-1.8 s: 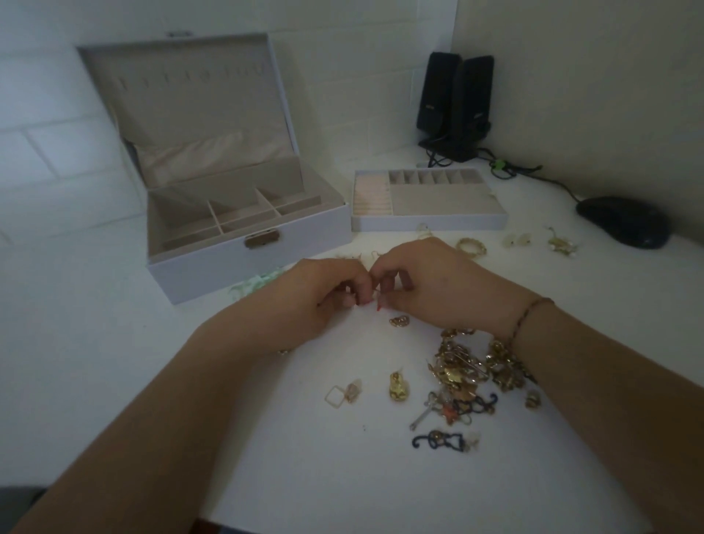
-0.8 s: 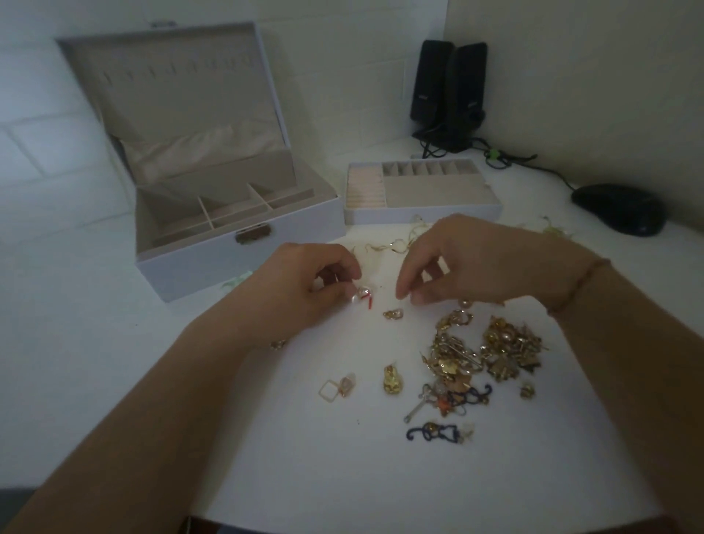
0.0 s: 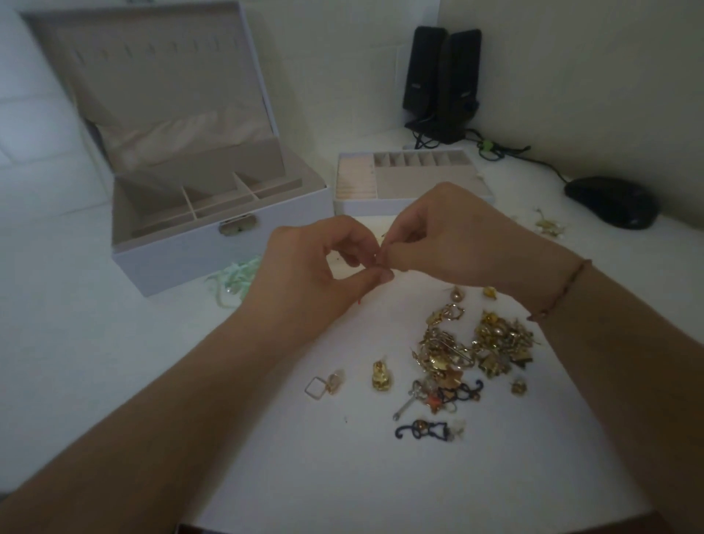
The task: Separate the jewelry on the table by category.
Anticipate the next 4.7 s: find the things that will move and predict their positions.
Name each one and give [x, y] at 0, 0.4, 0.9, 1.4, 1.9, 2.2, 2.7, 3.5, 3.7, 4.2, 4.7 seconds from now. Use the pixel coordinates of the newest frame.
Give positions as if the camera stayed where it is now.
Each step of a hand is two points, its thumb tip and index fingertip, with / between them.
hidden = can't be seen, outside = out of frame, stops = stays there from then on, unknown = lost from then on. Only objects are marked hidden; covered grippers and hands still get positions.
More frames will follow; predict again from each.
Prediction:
pink and red bead earrings: [375, 261] [372, 272] [357, 292] [376, 285] [398, 277] [390, 252] [380, 289] [380, 293] [378, 296] [376, 293] [372, 281]
silver key charm: [408, 403] [408, 403] [408, 403] [408, 403] [408, 403] [408, 403] [408, 403] [408, 403] [408, 403] [405, 403] [392, 405]
left hand: [389, 272]/[377, 257] [369, 256]/[383, 242] [352, 266]/[369, 270] [383, 363]/[402, 360] [407, 275]/[408, 275] [406, 271]/[396, 255] [391, 287]/[381, 296] [389, 294]/[384, 293] [389, 297]/[383, 296] [383, 294]/[382, 292] [376, 283]/[375, 281]
right hand: [378, 252]/[378, 261] [391, 266]/[391, 273] [358, 422]/[359, 387] [423, 323]/[419, 314] [396, 274]/[407, 264] [381, 234]/[388, 239] [458, 312]/[433, 297] [442, 379]/[421, 364] [434, 373]/[419, 357] [431, 321]/[415, 300] [423, 312]/[396, 296]

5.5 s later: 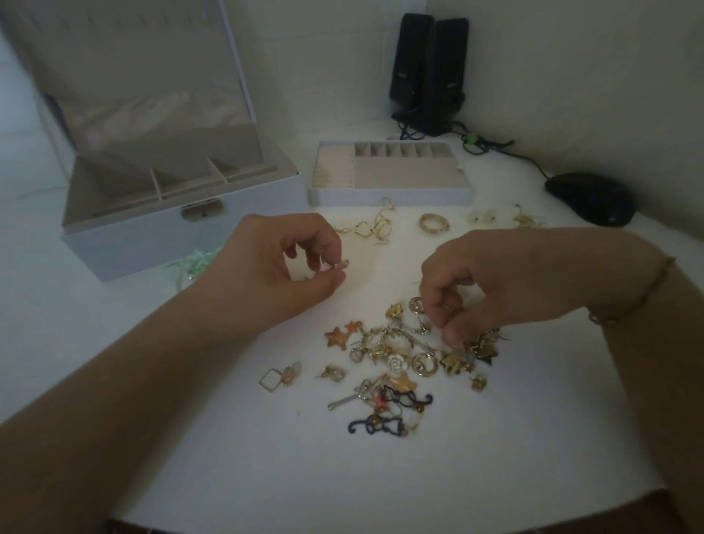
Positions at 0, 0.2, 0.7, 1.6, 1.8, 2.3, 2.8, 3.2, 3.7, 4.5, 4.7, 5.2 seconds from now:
pink and red bead earrings: [336, 266] [339, 270] [353, 253] [325, 285] stops
pearl ball earring with red bead: [425, 287] [425, 287] [425, 287] [425, 287] [425, 287] [426, 290] hidden hidden hidden [412, 258] stops
pearl ball earring with red bead: [465, 323] [465, 323] [465, 323] [465, 323] [465, 323] [465, 323] [454, 289] [447, 266] [439, 240] [418, 257] [422, 257] [432, 257]
left hand: [340, 271]/[339, 265] [345, 274]/[345, 266] [360, 261]/[354, 255] [316, 226]/[321, 223] [313, 232]/[326, 227] [331, 262]/[348, 252] [315, 261]/[347, 251] [322, 266]/[352, 258] [325, 265]/[354, 260] [319, 263]/[348, 258] stops
right hand: [435, 348]/[435, 330] [408, 289]/[411, 281] [370, 261]/[360, 254] [362, 253]/[360, 256] [387, 229]/[371, 232] [422, 301]/[407, 292] [448, 330]/[446, 317] [431, 338]/[432, 336] [423, 238]/[426, 244] [426, 274]/[421, 261] [392, 262]/[386, 246] [444, 278]/[429, 264]

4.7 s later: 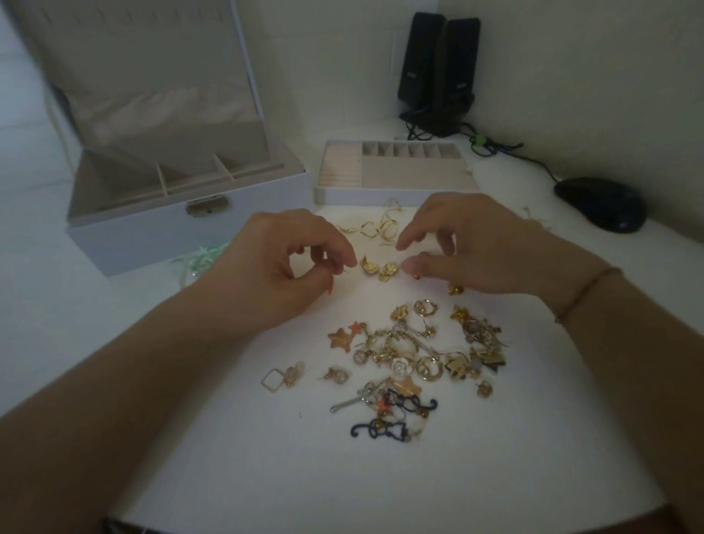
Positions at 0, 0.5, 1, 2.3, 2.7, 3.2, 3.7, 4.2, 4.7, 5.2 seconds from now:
small gold stud earring: [455, 290] [455, 290] [451, 274] [446, 254] [481, 232] [475, 253] [473, 250] [477, 248] [477, 253] [468, 252]
right hand: [397, 264]/[391, 248] [451, 281]/[436, 267] [450, 272]/[433, 274] [440, 247]/[430, 253] [478, 223]/[477, 230] [475, 229]/[472, 225] [474, 251]/[466, 250] [466, 270]/[459, 254] [474, 243]/[467, 254] [462, 241]/[461, 250]

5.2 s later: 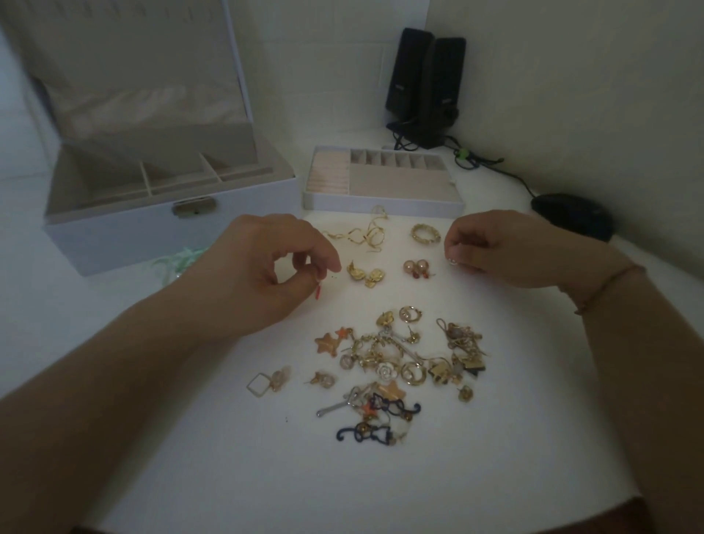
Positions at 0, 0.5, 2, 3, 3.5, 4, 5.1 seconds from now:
small hoop earring: [410, 314] [410, 314] [360, 288] [360, 270] [356, 269] [354, 258] [356, 261]
small hoop earring: [412, 373] [412, 373] [412, 373] [381, 258] [357, 259] stops
left hand: [312, 264]/[339, 263] [312, 266]/[339, 266] [359, 273]/[354, 277] [354, 259]/[366, 266] [338, 264]/[363, 257] [337, 259]/[354, 251] [341, 260]/[358, 240]
right hand: [446, 250]/[445, 258] [440, 249]/[436, 254] [399, 398]/[401, 370] [381, 243]/[379, 253] [362, 236]/[357, 241] [357, 260]/[357, 254] [338, 277]/[334, 235]

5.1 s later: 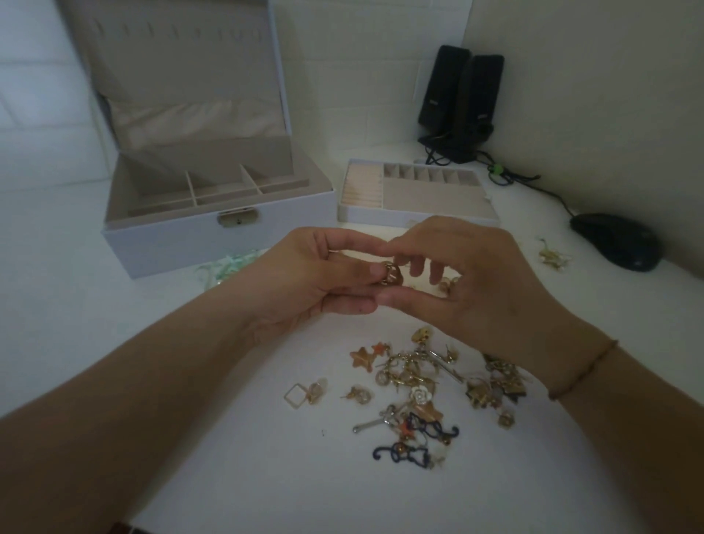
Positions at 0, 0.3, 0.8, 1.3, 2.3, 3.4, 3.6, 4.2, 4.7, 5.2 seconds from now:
small hoop earring: [391, 275] [395, 273] [433, 269] [526, 278] hidden hidden hidden hidden hidden hidden
small hoop earring: [393, 271] [398, 271] [437, 265] [529, 277] hidden hidden hidden hidden hidden hidden
gold crystal dangle earrings: hidden hidden hidden hidden [491, 357] [461, 344] [457, 348] [461, 362] [458, 363] [455, 346]
left hand: [382, 276]/[397, 256] [383, 280]/[394, 253] [399, 301]/[406, 250] [405, 300]/[415, 290] [437, 340]/[444, 335] [435, 321]/[439, 332] [401, 344]/[399, 354] [395, 346]/[402, 357] [397, 344]/[402, 357] [423, 354]/[420, 360]
right hand: [378, 293]/[375, 250] [385, 285]/[372, 262] [422, 280]/[421, 269] [517, 287]/[513, 277] [487, 359]/[471, 352] [453, 311]/[442, 308] [460, 358]/[446, 343] [461, 338]/[454, 349] [460, 377]/[447, 360] [451, 338]/[453, 341]

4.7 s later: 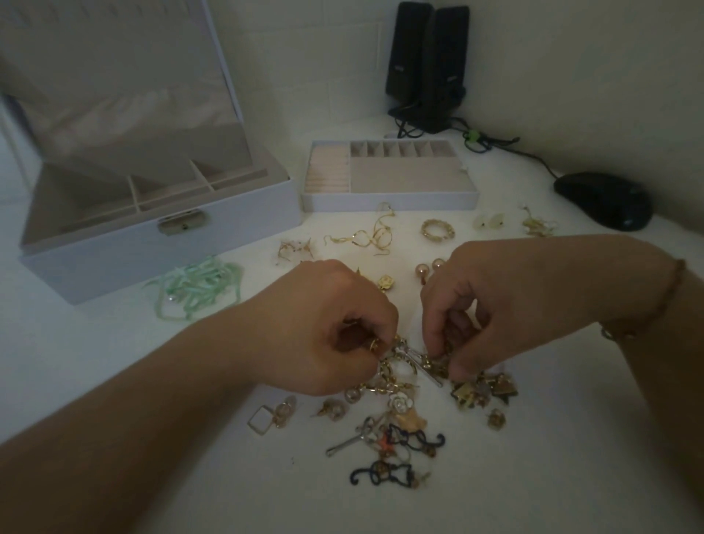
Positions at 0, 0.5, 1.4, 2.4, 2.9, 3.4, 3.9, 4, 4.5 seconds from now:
gold crystal dangle earrings: [437, 364] [432, 347] [404, 255] [397, 255] [402, 249] [387, 247] [371, 245] [374, 235] [424, 226]
left hand: [368, 350]/[376, 362] [398, 357]/[397, 362] [398, 264]/[403, 288] [398, 261]/[396, 264] [398, 255]/[391, 266] [382, 253]/[386, 246] [360, 233]/[364, 219] [358, 230]/[361, 215] [373, 237]/[379, 233]
right hand: [441, 379]/[426, 360] [428, 336]/[430, 340] [422, 254]/[408, 246] [402, 257]/[403, 256] [395, 261]/[393, 245] [387, 259]/[381, 251] [365, 256]/[366, 225] [369, 250]/[359, 232] [426, 222]/[427, 226]

